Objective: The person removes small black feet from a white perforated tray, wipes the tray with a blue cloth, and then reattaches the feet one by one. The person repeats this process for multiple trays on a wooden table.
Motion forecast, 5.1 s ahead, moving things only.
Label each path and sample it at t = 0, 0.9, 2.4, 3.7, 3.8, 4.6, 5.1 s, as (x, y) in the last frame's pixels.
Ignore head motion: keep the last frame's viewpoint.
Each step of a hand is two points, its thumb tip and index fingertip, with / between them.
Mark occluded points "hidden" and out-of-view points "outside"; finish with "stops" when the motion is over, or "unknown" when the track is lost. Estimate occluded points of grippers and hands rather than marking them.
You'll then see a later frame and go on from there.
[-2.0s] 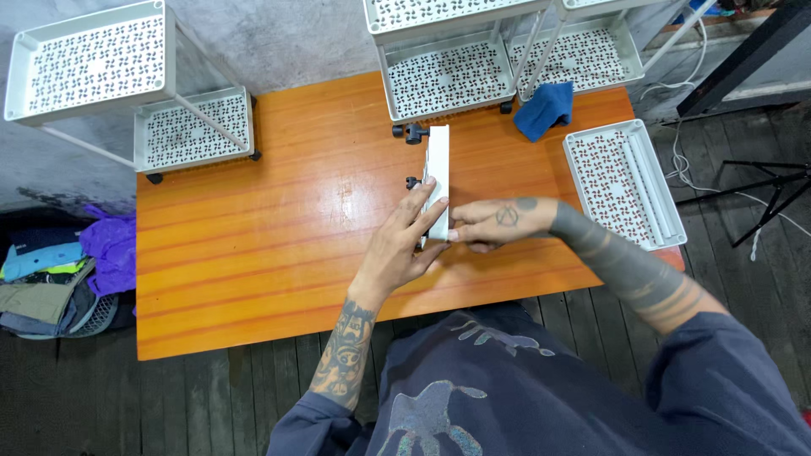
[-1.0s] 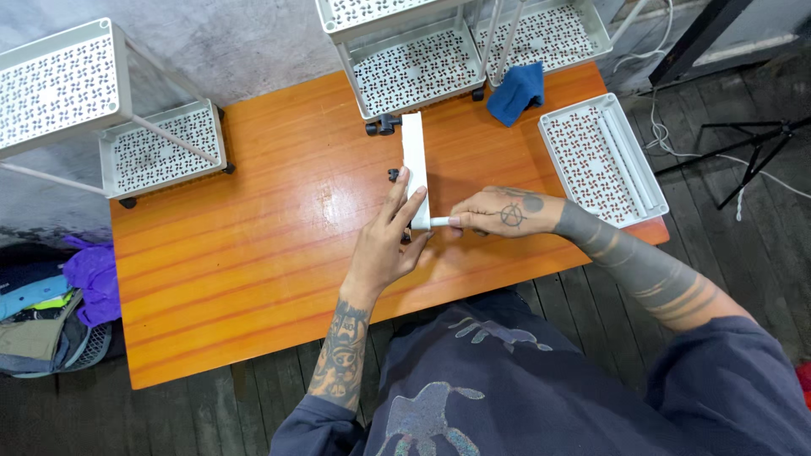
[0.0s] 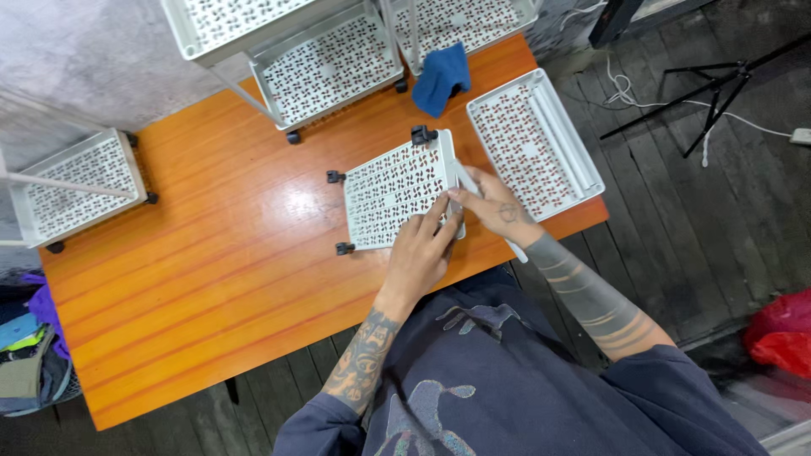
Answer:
white perforated tray: (399, 193) (415, 192) (402, 197) (384, 205) (384, 203) (381, 217) (385, 217)
white plastic tube: (488, 213) (540, 114) (545, 135) stops
black caster wheel: (422, 134) (443, 153) stops
black caster wheel: (333, 176) (339, 147) stops
left hand: (446, 244)/(457, 214) (512, 209)/(497, 183) (447, 213)/(443, 193) (467, 213)/(463, 192) (455, 193)/(441, 172) (455, 239)/(435, 203) (464, 236)/(435, 201)
right hand: (451, 191)/(447, 171) (519, 136)/(522, 110) (459, 227)/(460, 206) (528, 202)/(528, 176) (519, 190)/(520, 163) (454, 228)/(443, 211) (470, 204)/(463, 195)

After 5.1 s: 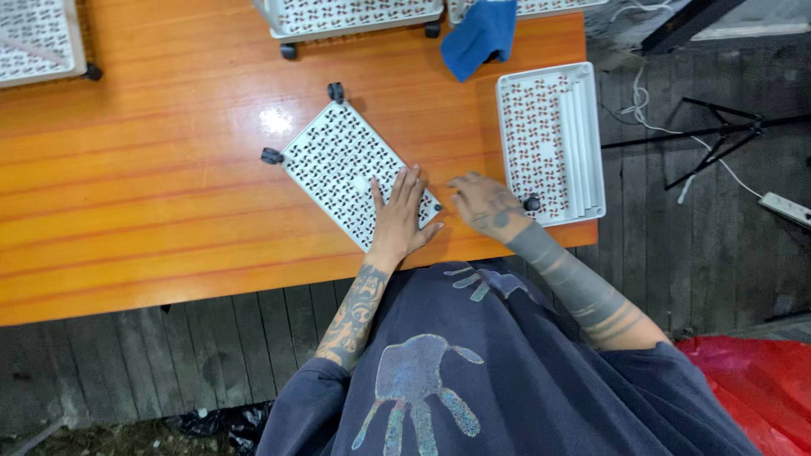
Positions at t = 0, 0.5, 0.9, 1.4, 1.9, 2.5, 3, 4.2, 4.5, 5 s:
white perforated tray: (361, 182) (358, 181) (365, 177) (332, 203) (335, 203) (342, 188) (350, 186) (346, 190) (346, 190) (323, 188)
black caster wheel: (336, 91) (336, 91) (413, 120) hidden hidden hidden hidden hidden hidden hidden
black caster wheel: (271, 156) (271, 156) (340, 91) (370, 116) (378, 121) (378, 121) hidden (526, 192) hidden hidden
small black peg: hidden hidden (307, 235) (263, 214) (259, 206) (259, 206) (298, 123) (299, 115) stops
small black peg: (438, 208) (438, 208) (390, 230) (286, 280) (256, 266) (256, 266) (262, 204) (253, 181) stops
small black peg: hidden hidden hidden hidden hidden (427, 214) (411, 246) (382, 253) (375, 255) (375, 255)
left hand: (440, 226)/(421, 180) (434, 184)/(396, 155) (399, 235)/(406, 183) (398, 210)/(387, 180) (407, 196)/(391, 164) (412, 208)/(410, 174) (411, 206)/(414, 189) (460, 205)/(466, 176) (461, 213)/(465, 187) (423, 202)/(384, 171)
right hand: (458, 195)/(453, 182) (507, 183)/(509, 157) (447, 174)/(442, 140) (426, 194)/(415, 175) (419, 205)/(417, 190) (510, 191)/(508, 164) (435, 178)/(433, 166) (528, 198)/(525, 178) (501, 194)/(495, 175) (409, 197)/(413, 186)

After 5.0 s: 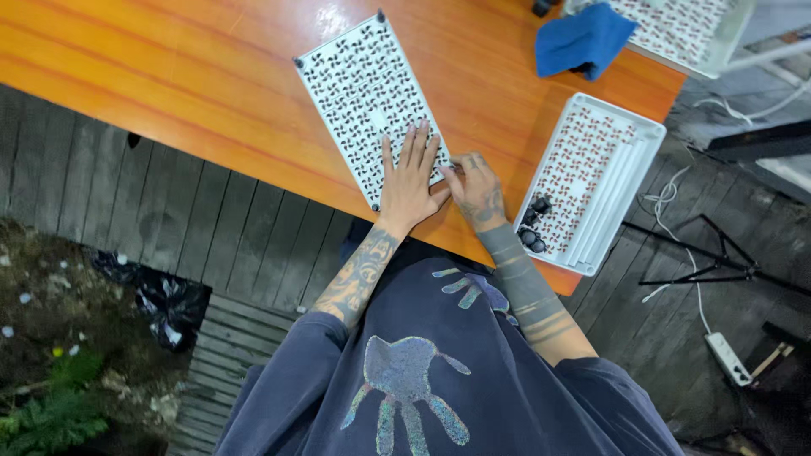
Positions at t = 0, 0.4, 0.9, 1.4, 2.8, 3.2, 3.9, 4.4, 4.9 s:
white perforated tray: (375, 115) (366, 108) (372, 105) (375, 110) (399, 126) (399, 126) (367, 116) (358, 100) (365, 96)
small black peg: (299, 62) (299, 62) (299, 62) (299, 62) (299, 62) (299, 62) (362, 4) (458, 54) (469, 112)
small black peg: (375, 206) (375, 206) (375, 206) (375, 206) (375, 206) (375, 206) (311, 162) (297, 52) (323, 25)
small black peg: (447, 167) (447, 167) (447, 168) (446, 168) (563, 225) hidden hidden (552, 238) (552, 238)
left hand: (451, 185)/(433, 133) (444, 179)/(430, 128) (446, 176)/(435, 127) (446, 177)/(435, 130) (476, 194)/(470, 138) (484, 202)/(491, 160) (377, 204)/(394, 181) (385, 150)/(390, 118) (423, 158)/(435, 121)
right hand: (442, 172)/(452, 164) (445, 166)/(451, 167) (450, 168)/(457, 168) (454, 168)/(462, 170) (557, 233)/(564, 222) (557, 208)/(558, 192) (445, 71)/(435, 36) (452, 152)/(457, 157) (431, 195)/(435, 182)

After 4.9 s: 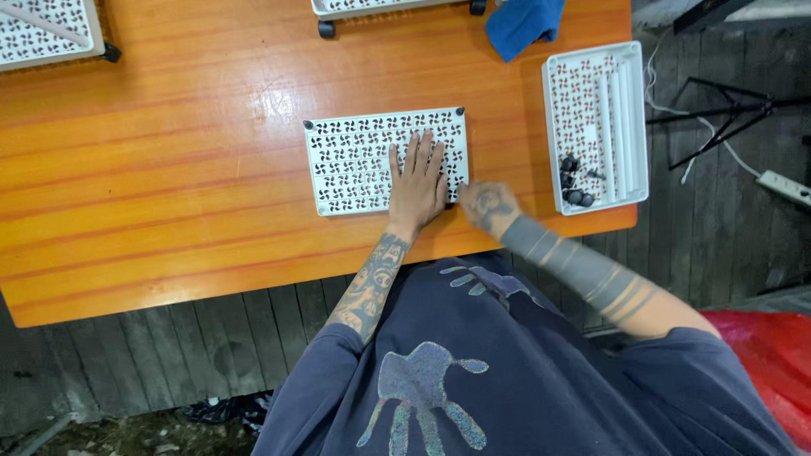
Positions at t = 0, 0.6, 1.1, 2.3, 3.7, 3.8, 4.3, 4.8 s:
white perforated tray: (388, 161) (380, 162) (384, 165) (411, 160) (381, 154) (382, 155) (389, 154) (403, 157)
small black peg: (460, 110) (460, 110) (460, 110) (460, 110) (457, 198) (457, 199) (461, 199) (581, 166)
left hand: (446, 178)/(439, 143) (442, 182)/(436, 148) (442, 185)/(437, 151) (471, 187)/(454, 145) (438, 179)/(430, 154) (438, 180)/(429, 155) (440, 181)/(432, 155) (448, 177)/(441, 149)
right hand: (468, 202)/(464, 190) (458, 203)/(467, 203) (462, 206)/(467, 208) (587, 173)/(588, 158) (453, 209)/(458, 206) (462, 198)/(462, 195) (467, 199)/(471, 199) (591, 175)/(593, 166)

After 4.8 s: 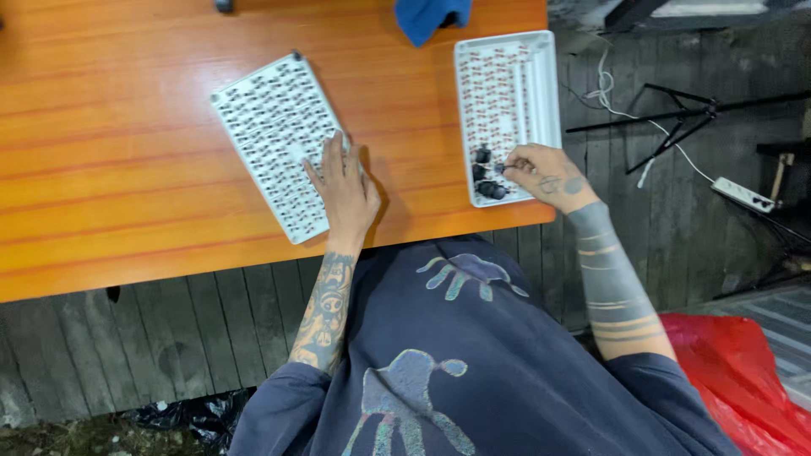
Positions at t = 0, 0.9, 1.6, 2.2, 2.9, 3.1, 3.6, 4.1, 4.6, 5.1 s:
white perforated tray: (293, 149) (304, 167) (267, 175) (260, 172) (269, 174) (276, 169) (292, 156) (290, 154) (283, 156) (293, 168)
blue cloth: (431, 18) (431, 18) (431, 18) (431, 18) (431, 18) (431, 18) (431, 18) (431, 18) (419, 45) (366, 125)
small black peg: (297, 54) (371, 114) hidden hidden (411, 155) (423, 180) hidden hidden hidden hidden
left hand: (363, 173)/(354, 144) (344, 227)/(347, 188) (341, 161)/(322, 128) (339, 160)/(321, 128) (341, 165)/(327, 132) (346, 162)/(331, 129) (437, 170)/(440, 140) (403, 183)/(396, 159) (354, 213)/(333, 191) (239, 215)/(174, 184)
right hand: (506, 176)/(510, 167) (394, 139)/(380, 106) (365, 168)/(377, 171) (355, 177)/(363, 179) (410, 154)/(421, 162) (424, 184)/(433, 187) (519, 179)/(522, 168) (460, 114)/(464, 83) (427, 43)/(428, 34) (392, 118)/(385, 101)

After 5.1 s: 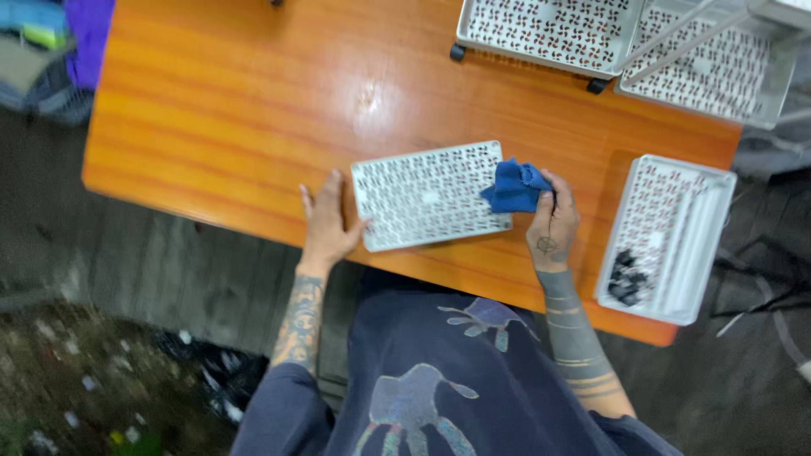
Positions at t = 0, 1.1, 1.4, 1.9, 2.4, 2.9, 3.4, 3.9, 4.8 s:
white perforated tray: (431, 196) (414, 193) (419, 195) (420, 190) (418, 197) (421, 199) (427, 204) (429, 202) (418, 198)
blue cloth: (517, 187) (509, 162) (356, 176) (383, 162) (498, 171) (511, 175) (445, 188) (359, 203) (518, 213)
left hand: (371, 217)/(335, 173) (366, 230)/(347, 165) (364, 228)/(350, 167) (366, 227)/(352, 166) (365, 230)/(347, 166) (365, 234)/(347, 167) (350, 199)/(348, 167) (348, 196)/(348, 168) (346, 187)/(352, 161)
right hand: (546, 191)/(545, 175) (499, 174)/(508, 136) (347, 207)/(340, 184) (378, 196)/(370, 176) (479, 202)/(480, 176) (507, 206)/(504, 172) (452, 213)/(437, 188) (370, 240)/(351, 220) (515, 240)/(513, 210)

